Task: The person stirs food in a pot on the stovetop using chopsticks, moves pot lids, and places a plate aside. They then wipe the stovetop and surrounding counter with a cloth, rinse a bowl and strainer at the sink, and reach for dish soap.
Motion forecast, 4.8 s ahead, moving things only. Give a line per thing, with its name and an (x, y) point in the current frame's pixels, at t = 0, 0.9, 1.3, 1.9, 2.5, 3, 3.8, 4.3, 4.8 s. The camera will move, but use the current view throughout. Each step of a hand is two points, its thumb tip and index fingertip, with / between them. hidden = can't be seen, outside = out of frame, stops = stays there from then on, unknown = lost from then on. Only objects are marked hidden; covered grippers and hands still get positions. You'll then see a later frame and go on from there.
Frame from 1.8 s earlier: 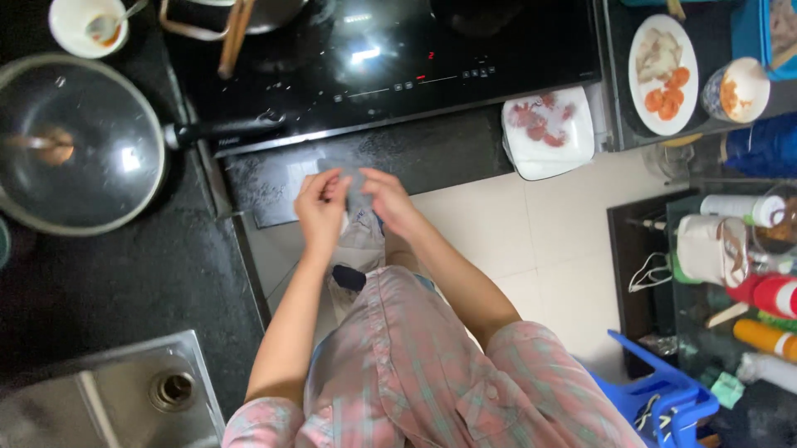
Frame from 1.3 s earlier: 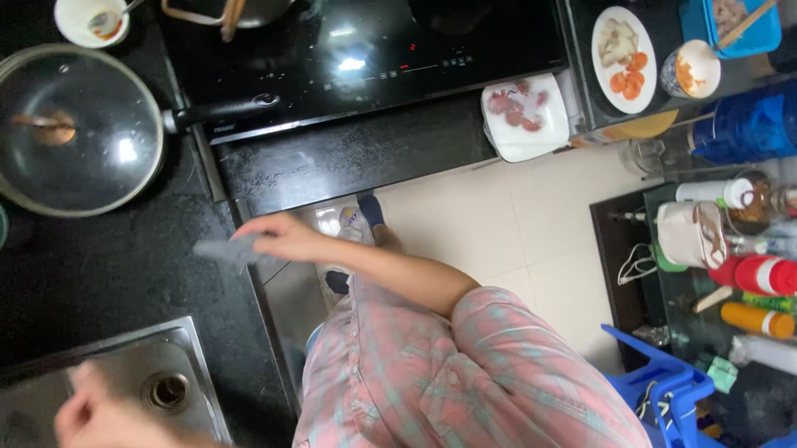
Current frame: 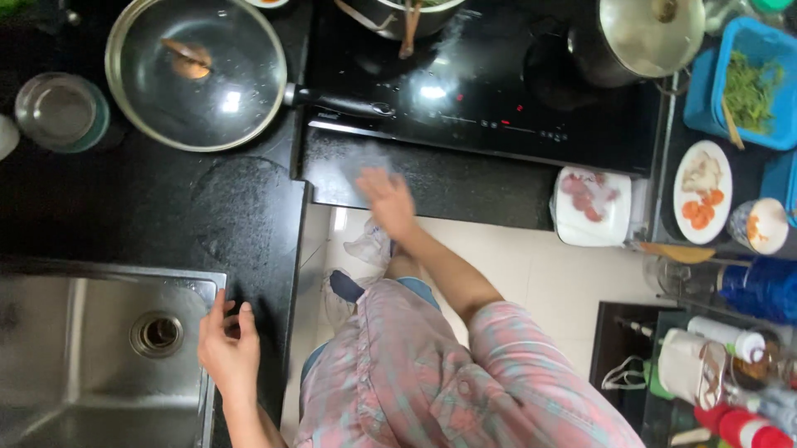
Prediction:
small grey wiping cloth: (367, 165) (483, 175) (431, 161) (299, 356) (303, 415) (327, 433) stops
left hand: (247, 306)/(224, 291) (296, 282)/(285, 265) (308, 320)/(292, 306) (341, 444)/(322, 437) outside outside outside outside outside
right hand: (378, 199)/(362, 176) (478, 214)/(472, 185) (433, 184)/(431, 163) (349, 329)/(310, 340) (334, 383)/(298, 378) outside outside (275, 393)/(277, 391) outside

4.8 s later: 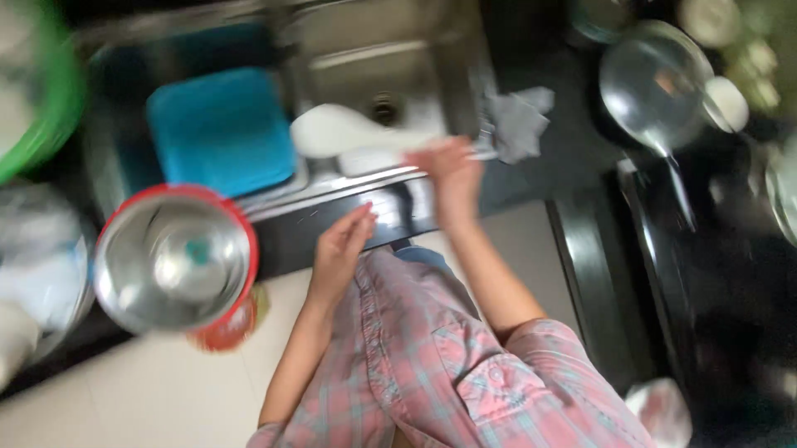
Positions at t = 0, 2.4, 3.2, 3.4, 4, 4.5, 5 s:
steel bowl: (173, 263) (173, 263) (173, 263) (173, 263) (173, 263) (184, 332) (199, 289)
red plastic colander: (178, 256) (178, 256) (178, 256) (178, 256) (178, 256) (188, 326) (192, 279)
small glass lid with teal knob: (196, 253) (174, 302) (144, 400) (186, 410) (428, 206) (421, 195) (453, 177)
left hand: (359, 221)/(360, 207) (214, 283)/(180, 274) (206, 355)/(192, 332) (250, 361)/(246, 337) (281, 316)/(249, 309) (211, 376)/(190, 382) (242, 331)/(230, 322)
right hand: (438, 146)/(435, 152) (645, 124)/(636, 108) (282, 320)/(272, 316) (305, 308)/(288, 294) (444, 201)/(440, 169) (444, 189)/(442, 154) (467, 172)/(469, 140)

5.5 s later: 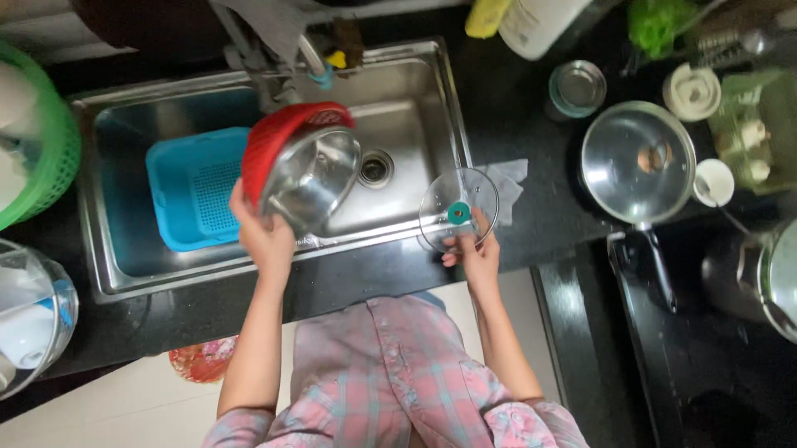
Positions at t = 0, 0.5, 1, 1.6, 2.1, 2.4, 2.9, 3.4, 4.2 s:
steel bowl: (310, 178) (373, 173) (273, 134) (279, 137) (270, 163) stops
red plastic colander: (289, 154) (362, 149) (267, 123) (277, 147) (269, 171) stops
small glass lid with teal knob: (458, 212) (466, 210) (466, 224) (462, 223) (423, 215) (393, 190) (274, 155) (273, 162) (268, 181)
left hand: (276, 218)/(238, 183) (333, 192)/(298, 156) (268, 182)/(228, 166) (266, 157)/(232, 164) (406, 202)/(412, 204) (369, 199)/(367, 181) (265, 175)/(256, 166) (263, 176)/(261, 168) (288, 167)/(266, 165)
right hand: (463, 233)/(472, 209) (468, 232)/(477, 209) (472, 247)/(480, 226) (469, 246)/(476, 224) (439, 256)/(432, 217) (409, 252)/(423, 209) (422, 265)/(423, 244) (431, 260)/(431, 245) (486, 271)/(484, 263)

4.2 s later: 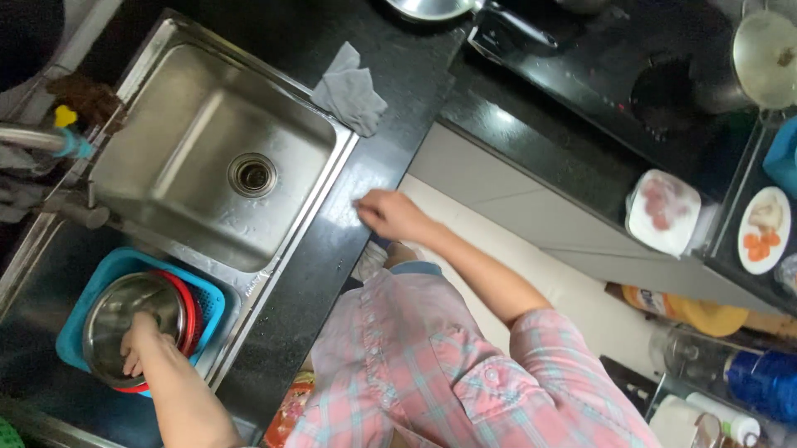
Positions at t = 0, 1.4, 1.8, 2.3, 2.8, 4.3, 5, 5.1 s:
small grey wiping cloth: (349, 91) (292, 278) (387, 171) (417, 121) stops
small glass lid with teal knob: (137, 326) (167, 291) (167, 291) (167, 291) hidden hidden hidden hidden
square white plate of rambutans: (663, 212) (663, 212) (663, 212) (663, 212) (663, 212) (663, 212) (711, 348) (728, 358)
left hand: (143, 292)/(127, 308) (258, 348)/(253, 333) (341, 305)/(343, 294) (373, 312)/(377, 298) (471, 329)/(478, 316) (648, 350)/(644, 326) (643, 338)/(647, 311) (643, 339)/(649, 311)
right hand: (363, 212)/(357, 206) (338, 296)/(312, 284) (397, 199)/(387, 180) (418, 172)/(413, 147) (509, 320)/(502, 308) (676, 383)/(675, 372) (667, 373)/(659, 376) (681, 373)/(673, 375)

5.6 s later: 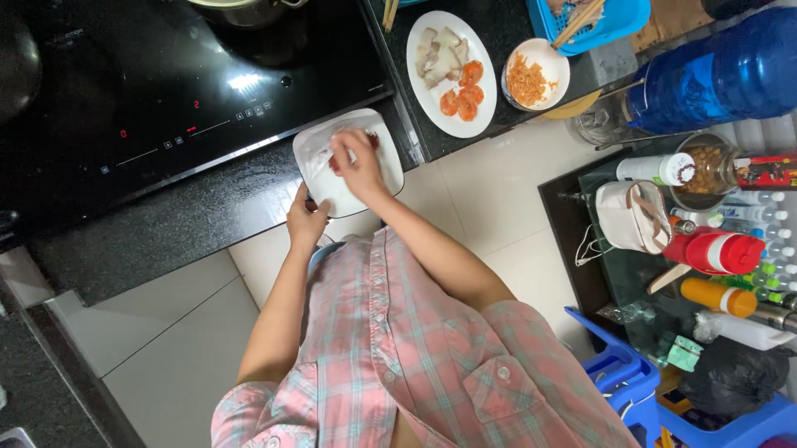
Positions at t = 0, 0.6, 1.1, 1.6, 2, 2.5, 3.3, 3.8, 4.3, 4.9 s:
square white plate of rambutans: (349, 162) (344, 158) (340, 160) (358, 179) (360, 164) (360, 167) (352, 162) stops
clear plastic wrap: (336, 147) (313, 143) (307, 145) (282, 156) (227, 209) (257, 239) (158, 386) outside hidden hidden
left hand: (327, 205)/(307, 181) (306, 175)/(281, 152) (293, 180)/(286, 173) (244, 178)/(243, 176) (194, 234)/(187, 232) (252, 267)/(242, 269) (149, 403)/(141, 401) outside outside outside
right hand: (333, 145)/(331, 141) (363, 184)/(371, 175) (367, 193)/(362, 193) (394, 195)/(391, 197) (388, 193)/(383, 193) (382, 192)/(378, 194) (322, 268)/(317, 271) (250, 296)/(247, 300) (230, 312)/(229, 315) (260, 284)/(257, 284)

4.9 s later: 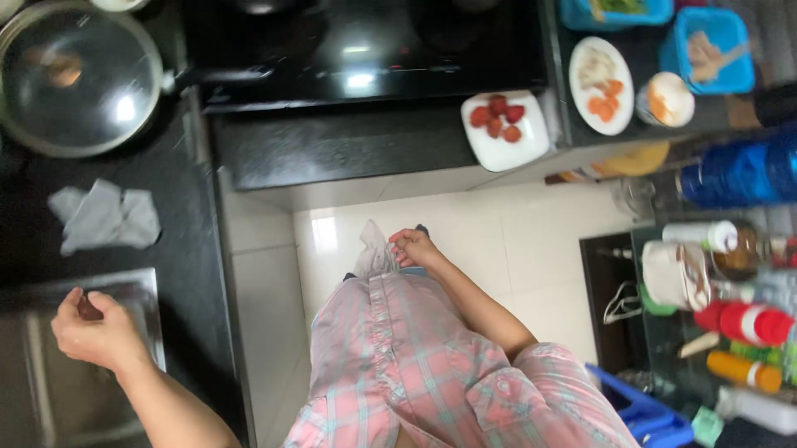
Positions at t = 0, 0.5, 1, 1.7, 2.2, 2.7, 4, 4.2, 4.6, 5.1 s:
small grey wiping cloth: (106, 218) (143, 228) (172, 227) (146, 264) (163, 295) stops
larger speckled grey towel: hidden hidden hidden hidden outside outside (474, 156) (455, 142) outside outside
left hand: (100, 308)/(84, 299) (144, 242)/(123, 247) (162, 246)/(162, 231) (167, 252)/(156, 265) outside outside (422, 244)/(419, 223) (389, 217)/(383, 193) (245, 130)/(231, 90) (223, 138)/(218, 109)
right hand: (398, 242)/(391, 242) (458, 230)/(448, 231) (414, 207)/(404, 210) (381, 233)/(375, 238) (323, 290)/(318, 294) (278, 306)/(272, 307) (504, 148)/(478, 142) (494, 132)/(472, 130) outside outside

